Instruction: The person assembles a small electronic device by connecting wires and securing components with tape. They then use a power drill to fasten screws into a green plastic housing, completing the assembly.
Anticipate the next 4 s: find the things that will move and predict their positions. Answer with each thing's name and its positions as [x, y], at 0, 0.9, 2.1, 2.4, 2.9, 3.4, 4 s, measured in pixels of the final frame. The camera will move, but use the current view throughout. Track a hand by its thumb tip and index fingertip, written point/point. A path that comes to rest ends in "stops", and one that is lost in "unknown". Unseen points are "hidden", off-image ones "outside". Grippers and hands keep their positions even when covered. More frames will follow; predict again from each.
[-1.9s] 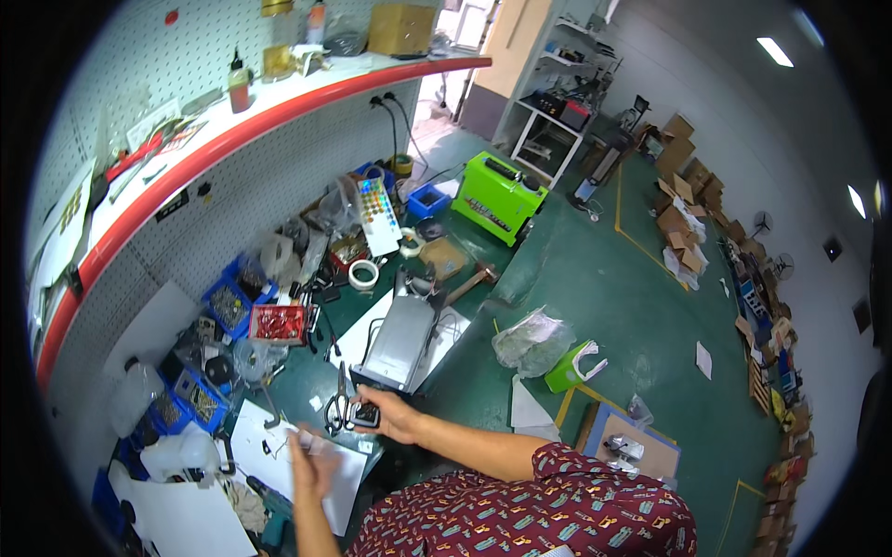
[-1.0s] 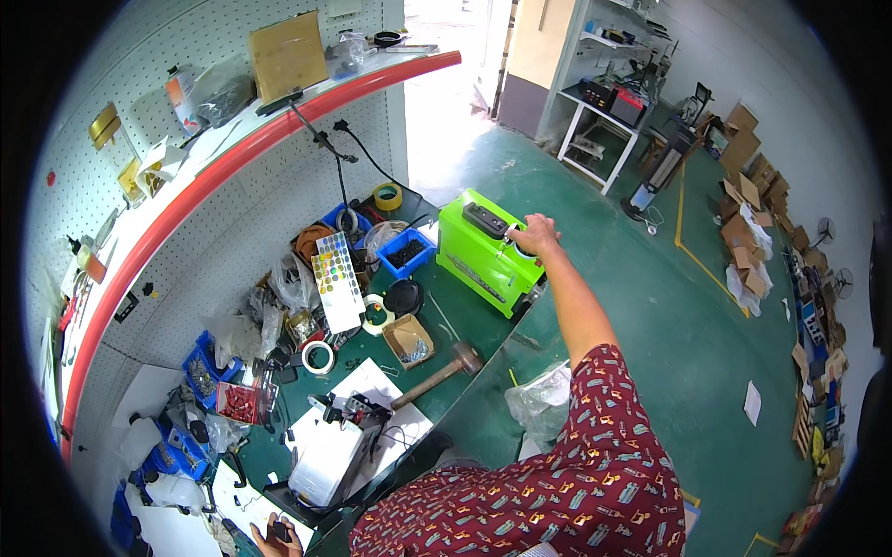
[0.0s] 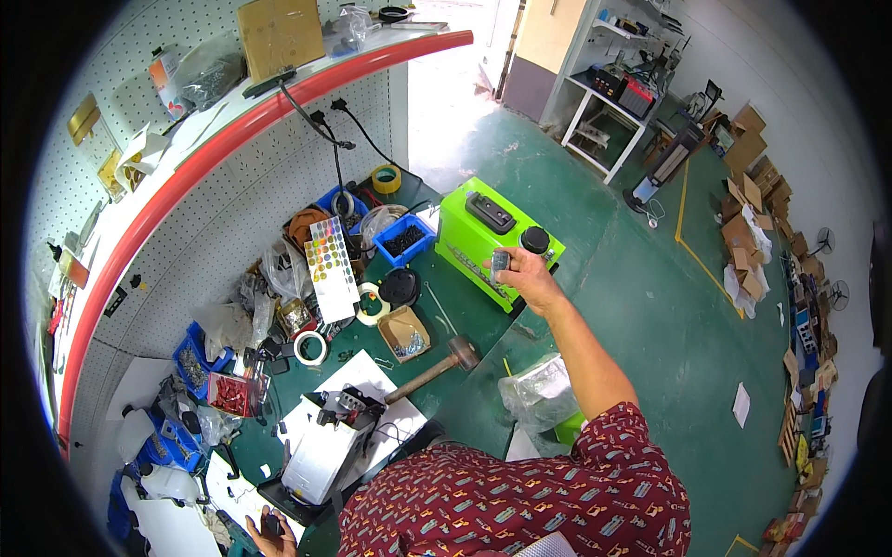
small black controller module: [270, 526] [276, 528] [303, 501] [305, 496] [311, 493] hidden hidden
small grey remote-like part: [500, 263] [503, 207] hidden hidden hidden hidden hidden
left hand: [249, 518]/[266, 512] [250, 520]/[270, 514] [291, 503]/[298, 488] [295, 496]/[301, 485] [300, 494]/[308, 484] stops
right hand: [496, 275]/[493, 250] [503, 209]/[503, 196] [321, 486]/[313, 477] [322, 478]/[314, 473] [319, 481]/[317, 478] [304, 471]/[308, 476] [302, 481]/[318, 488]

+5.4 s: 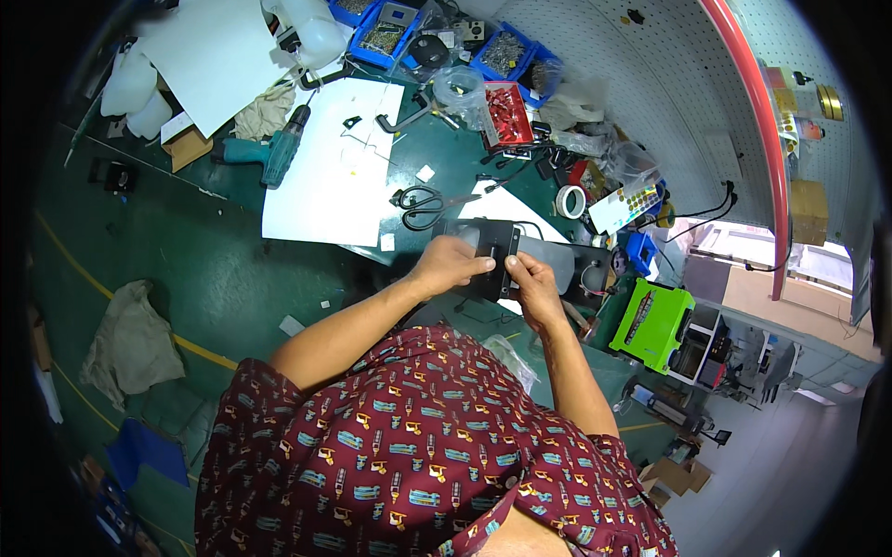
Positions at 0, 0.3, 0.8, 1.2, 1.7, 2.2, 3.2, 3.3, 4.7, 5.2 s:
white tape roll: [570, 202] [570, 202] [570, 202] [570, 202] [570, 202] [570, 202] [570, 202] [570, 202] [573, 192] [599, 227]
left hand: [490, 266]/[476, 267] [496, 266]/[479, 266] [453, 231]/[451, 245] [450, 245]/[447, 250] [495, 256]/[474, 262] [493, 262]/[476, 268] [430, 228]/[422, 247] [415, 224]/[409, 237] [426, 195]/[420, 181] [582, 269]/[597, 251]
right hand: [510, 257]/[497, 265] [510, 260]/[498, 269] [512, 270]/[496, 261] [491, 295]/[500, 288] [478, 282]/[499, 283] [478, 280]/[495, 292] [468, 268]/[477, 277] [479, 265]/[480, 274] [563, 208]/[564, 202] [621, 266]/[631, 245]

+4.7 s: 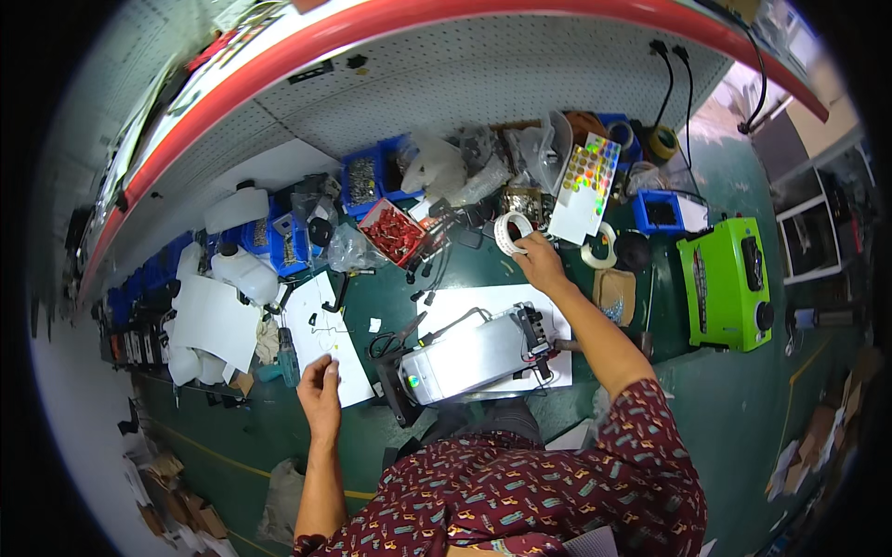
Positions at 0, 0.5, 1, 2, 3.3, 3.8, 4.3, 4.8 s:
white tape roll: [513, 233] [392, 341] [377, 441] [345, 360] [345, 343] stops
left hand: [335, 366]/[332, 356] [434, 373]/[431, 349] [403, 465]/[401, 450] [350, 380]/[336, 360] [372, 385]/[387, 384] [366, 377]/[383, 385] [375, 366]/[392, 375] [449, 418]/[452, 402]
right hand: [514, 256]/[515, 247] [441, 359]/[441, 327] [404, 453]/[396, 430] [461, 409]/[459, 401] [397, 375]/[399, 367] [380, 408]/[386, 377] [406, 394]/[404, 374] [544, 367]/[550, 360]

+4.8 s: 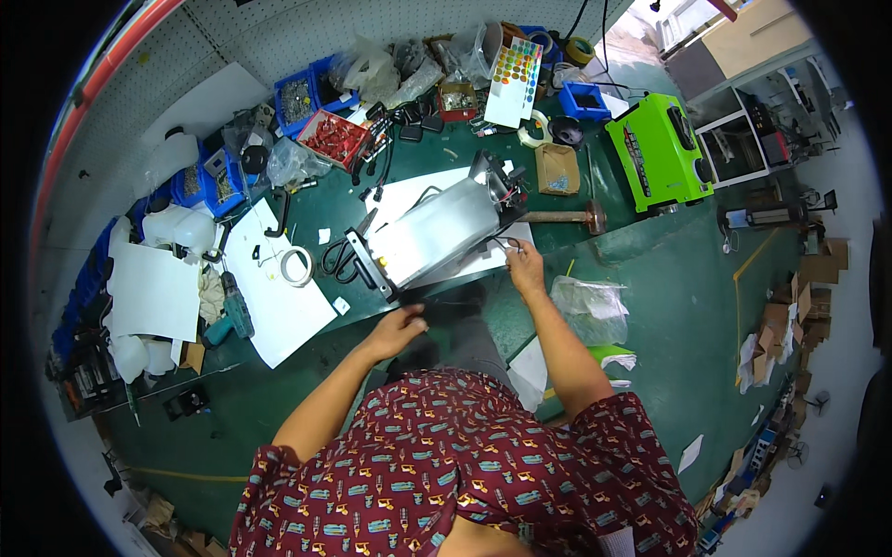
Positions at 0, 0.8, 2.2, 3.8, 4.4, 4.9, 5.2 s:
left hand: [422, 322]/[419, 307] [479, 280]/[461, 257] [428, 196]/[429, 187] [437, 217]/[437, 217] [443, 220]/[435, 227] [434, 221]/[427, 227] [426, 213]/[426, 219]
right hand: [505, 249]/[508, 244] [484, 285]/[478, 255] [466, 222]/[469, 207] [466, 235]/[470, 214] [461, 235]/[464, 216] [441, 233]/[443, 205] [435, 230]/[431, 208]

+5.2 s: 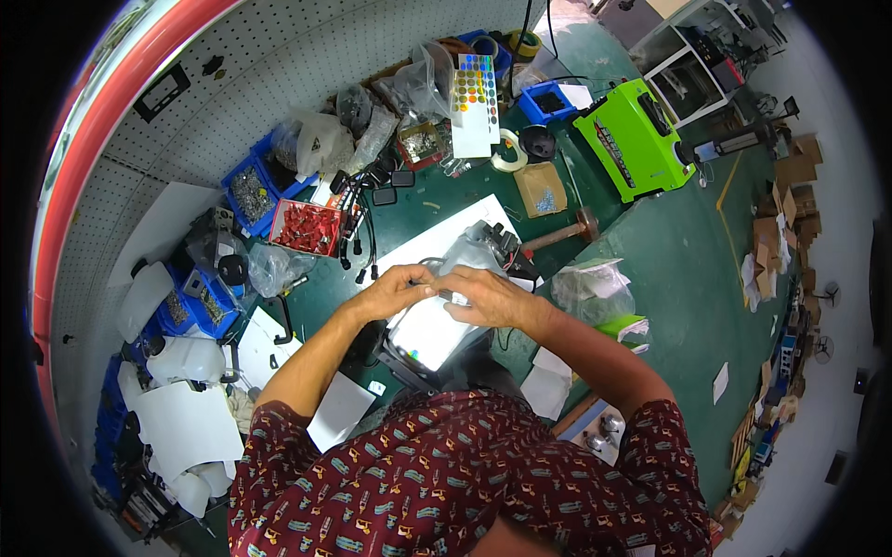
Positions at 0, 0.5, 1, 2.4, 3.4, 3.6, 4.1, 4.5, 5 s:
left hand: [436, 290]/[435, 293] [425, 284]/[427, 283] [435, 284]/[437, 286] [461, 253]/[454, 253] [459, 265]/[455, 259] [456, 267]/[451, 259] [454, 259]/[448, 255] [480, 249]/[472, 242] [472, 246]/[464, 235]
right hand: [452, 309]/[441, 288] [445, 300]/[438, 288] [444, 285]/[449, 285] [501, 302]/[517, 291] [500, 281]/[551, 261] [497, 270]/[542, 257] [495, 270]/[525, 267] [527, 298]/[548, 274] [498, 308]/[493, 306]

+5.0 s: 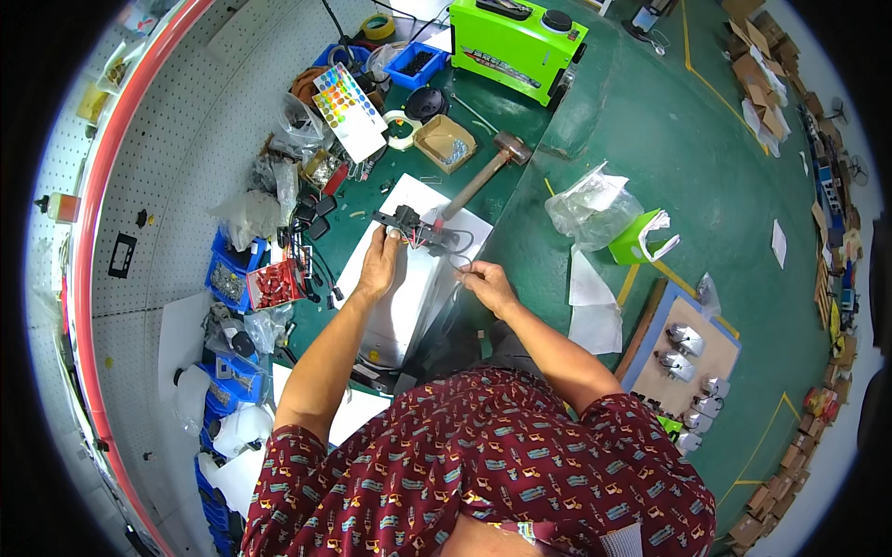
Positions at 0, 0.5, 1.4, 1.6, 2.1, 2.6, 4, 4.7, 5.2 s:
white plastic tank with black cap: [193, 399] [193, 399] [193, 399] [193, 399] [193, 399] [193, 399] [273, 424] [337, 424] [368, 371]
left hand: [395, 230]/[394, 223] [392, 230]/[386, 226] [515, 337]/[509, 328] [496, 342]/[485, 331] [312, 421]/[307, 427] [218, 392]/[226, 402] [260, 445]/[267, 420] [287, 448]/[327, 398] [363, 453]/[303, 365]
right hand: [464, 272]/[460, 273] [475, 261]/[471, 267] [472, 267]/[475, 272] [477, 257]/[477, 261] [497, 245]/[497, 246] [542, 336]/[544, 327] [407, 405]/[406, 396] [379, 425]/[352, 369] [394, 359]/[388, 301]

